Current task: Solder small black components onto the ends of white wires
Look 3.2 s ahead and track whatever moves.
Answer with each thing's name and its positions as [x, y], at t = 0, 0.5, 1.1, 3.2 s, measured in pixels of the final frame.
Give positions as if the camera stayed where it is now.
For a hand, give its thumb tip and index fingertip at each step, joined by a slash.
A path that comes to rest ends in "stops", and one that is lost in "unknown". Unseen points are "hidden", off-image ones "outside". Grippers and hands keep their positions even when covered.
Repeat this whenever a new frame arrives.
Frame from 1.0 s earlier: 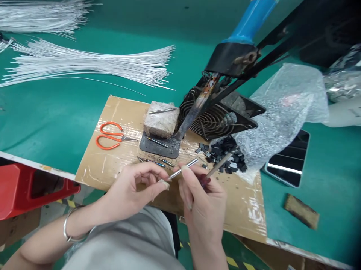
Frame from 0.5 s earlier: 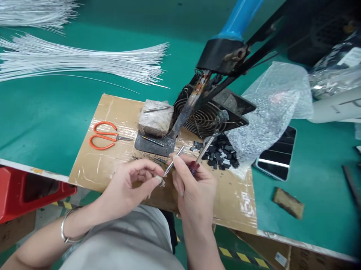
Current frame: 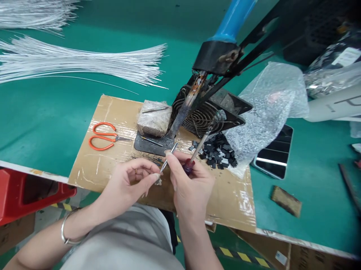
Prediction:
screwdriver with dark red handle: [193, 156] [186, 152] [211, 153] [221, 150]
silver metal soldering tip: [168, 158] [163, 153] [165, 145] [167, 143]
left hand: [165, 177]/[159, 174] [163, 169]/[156, 168] [168, 155]/[161, 156] [169, 144]/[165, 147]
right hand: [166, 153]/[167, 154] [163, 148]/[163, 147] [199, 153]/[196, 149] [211, 149]/[216, 149]

